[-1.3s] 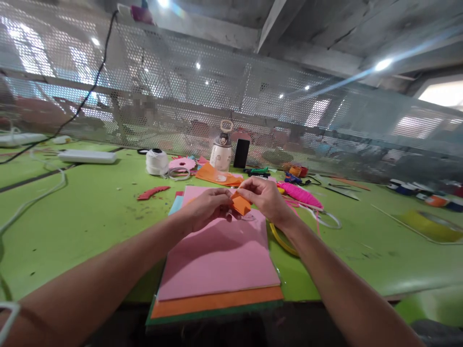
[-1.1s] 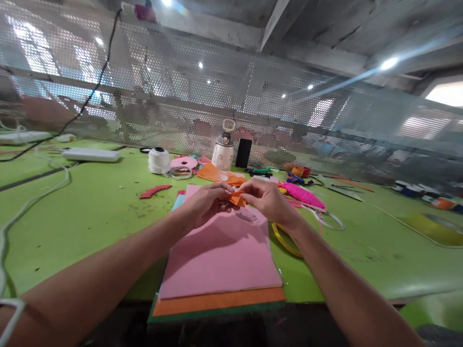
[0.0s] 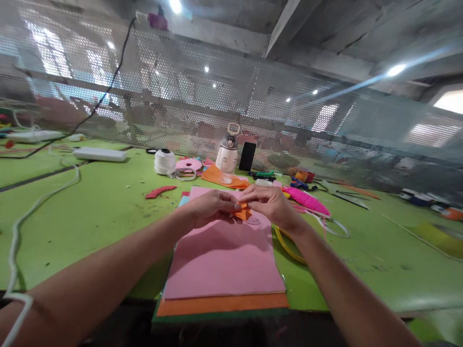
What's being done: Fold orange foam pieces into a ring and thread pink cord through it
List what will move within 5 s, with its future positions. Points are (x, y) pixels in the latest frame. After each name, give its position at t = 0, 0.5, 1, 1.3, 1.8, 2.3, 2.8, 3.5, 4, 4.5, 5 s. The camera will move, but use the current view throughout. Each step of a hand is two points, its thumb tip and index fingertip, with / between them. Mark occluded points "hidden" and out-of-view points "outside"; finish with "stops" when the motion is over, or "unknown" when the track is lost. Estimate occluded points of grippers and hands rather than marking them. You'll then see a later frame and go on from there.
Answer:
small folded orange foam piece: (243, 211) (237, 193) (240, 196) (239, 194) (242, 196) (237, 190) (239, 192) (240, 191) (242, 198) (242, 202) (242, 203)
left hand: (243, 209)/(240, 209) (239, 193)/(234, 195) (244, 192)/(236, 198) (244, 190)/(236, 196) (248, 198)/(237, 202) (239, 194)/(232, 193) (240, 191)/(236, 194) (242, 189)/(241, 197) (246, 196)/(240, 203) (248, 197)/(244, 194) (246, 195)/(241, 196)
right hand: (245, 203)/(237, 202) (245, 195)/(242, 194) (241, 194)/(246, 198) (243, 195)/(244, 192) (244, 196)/(249, 192) (245, 193)/(243, 194) (246, 193)/(246, 198) (247, 189)/(244, 194) (245, 192)/(246, 196) (243, 193)/(246, 196) (243, 195)/(244, 193)

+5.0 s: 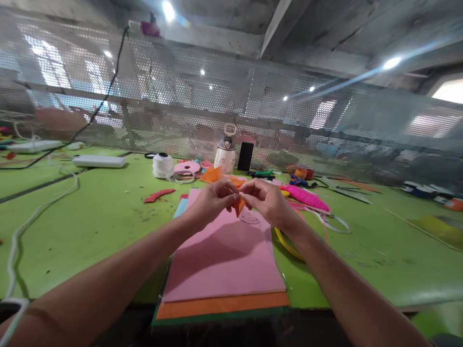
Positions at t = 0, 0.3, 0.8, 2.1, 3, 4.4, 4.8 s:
small folded orange foam piece: (239, 203) (242, 208) (240, 213) (237, 215) (240, 208) (235, 204) (235, 204)
left hand: (243, 195)/(238, 196) (244, 201)/(236, 205) (242, 204)/(233, 208) (237, 210)/(235, 211) (238, 202)/(233, 208) (232, 200)/(229, 203) (238, 206)/(234, 203)
right hand: (240, 195)/(241, 193) (241, 199)/(239, 199) (237, 204)/(238, 204) (239, 207)/(236, 203) (238, 202)/(235, 196) (230, 200)/(239, 210) (233, 198)/(241, 209)

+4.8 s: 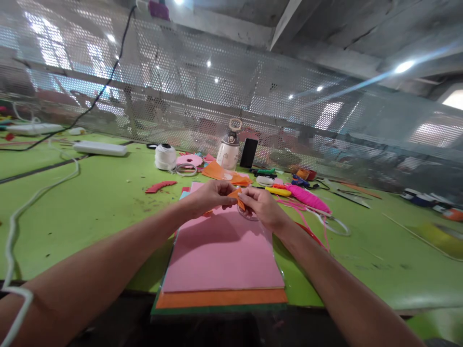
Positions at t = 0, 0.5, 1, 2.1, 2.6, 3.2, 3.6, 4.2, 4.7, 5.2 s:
small folded orange foam piece: (238, 200) (238, 196) (236, 198) (238, 205) (240, 206) (241, 211) (230, 197) hidden hidden hidden
clear plastic protractor: (248, 215) (248, 215) (248, 215) (248, 215) (248, 215) (248, 215) (248, 211) (253, 203) (242, 211) (239, 218)
left hand: (240, 202)/(236, 198) (241, 193)/(236, 198) (237, 197)/(233, 201) (237, 209)/(233, 210) (241, 209)/(238, 210) (239, 219)/(236, 217) (225, 200)/(227, 203) (232, 226)/(232, 232) (233, 239)/(231, 239) (228, 230)/(226, 232)
right hand: (236, 193)/(243, 205) (237, 192)/(242, 201) (240, 193)/(247, 201) (239, 198)/(239, 204) (240, 195)/(244, 203) (239, 198)/(246, 207) (244, 205)/(245, 207) (251, 191)/(245, 195) (247, 213)/(244, 213) (242, 220)/(242, 224)

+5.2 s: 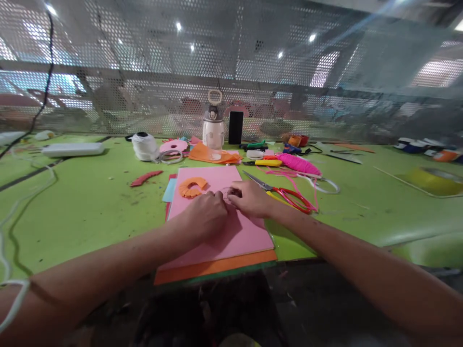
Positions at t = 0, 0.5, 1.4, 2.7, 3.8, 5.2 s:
clear plastic protractor: (229, 195) (227, 196) (227, 203) (226, 206) (226, 206) hidden
left hand: (219, 208)/(218, 210) (224, 212)/(213, 215) (218, 235)/(224, 231) (214, 219)/(225, 224) (210, 230)/(221, 226) (217, 194)/(239, 173)
right hand: (231, 196)/(232, 200) (231, 199)/(235, 203) (229, 202)/(233, 209) (228, 205)/(234, 211) (228, 204)/(233, 211) (237, 209)/(228, 211)

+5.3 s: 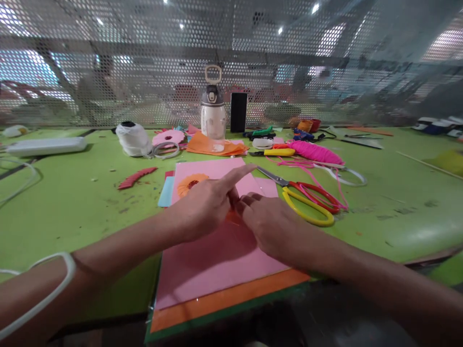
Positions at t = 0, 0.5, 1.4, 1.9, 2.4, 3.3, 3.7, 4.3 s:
small folded orange foam piece: (233, 216) (228, 215) (231, 203) (225, 213) (223, 182) (225, 191) stops
clear plastic protractor: hidden (236, 218) (251, 196) hidden hidden hidden hidden hidden
left hand: (225, 200)/(253, 166) (225, 210)/(245, 174) (237, 194)/(238, 165) (229, 206)/(222, 145) (229, 183)/(226, 191) (231, 204)/(235, 200) (230, 188)/(230, 195) (236, 194)/(225, 193)
right hand: (248, 216)/(238, 216) (245, 221)/(246, 228) (251, 184)/(247, 189) (222, 198)/(228, 200) (236, 179)/(238, 177) (220, 199)/(236, 190) (227, 187)/(234, 186) (226, 191)/(234, 203)

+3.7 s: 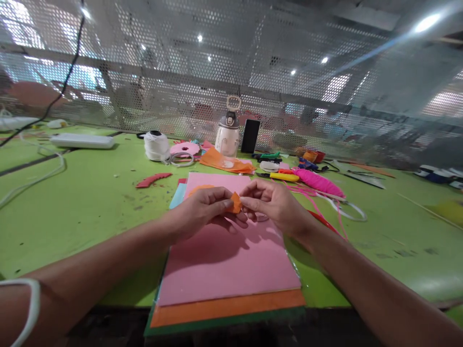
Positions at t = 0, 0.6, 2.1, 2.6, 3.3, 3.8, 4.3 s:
small folded orange foam piece: (236, 203) (233, 206) (228, 197) (235, 194) (236, 197) (232, 197) (236, 200)
left hand: (240, 202)/(239, 208) (245, 207)/(233, 206) (237, 194)/(235, 184) (238, 198)/(239, 191) (237, 198)/(233, 218) (240, 199)/(231, 213) (240, 205)/(233, 213)
right hand: (238, 200)/(243, 201) (234, 204)/(240, 216) (241, 196)/(234, 203) (238, 199)/(236, 202) (237, 201)/(241, 208) (238, 199)/(241, 208) (239, 203)/(241, 214)

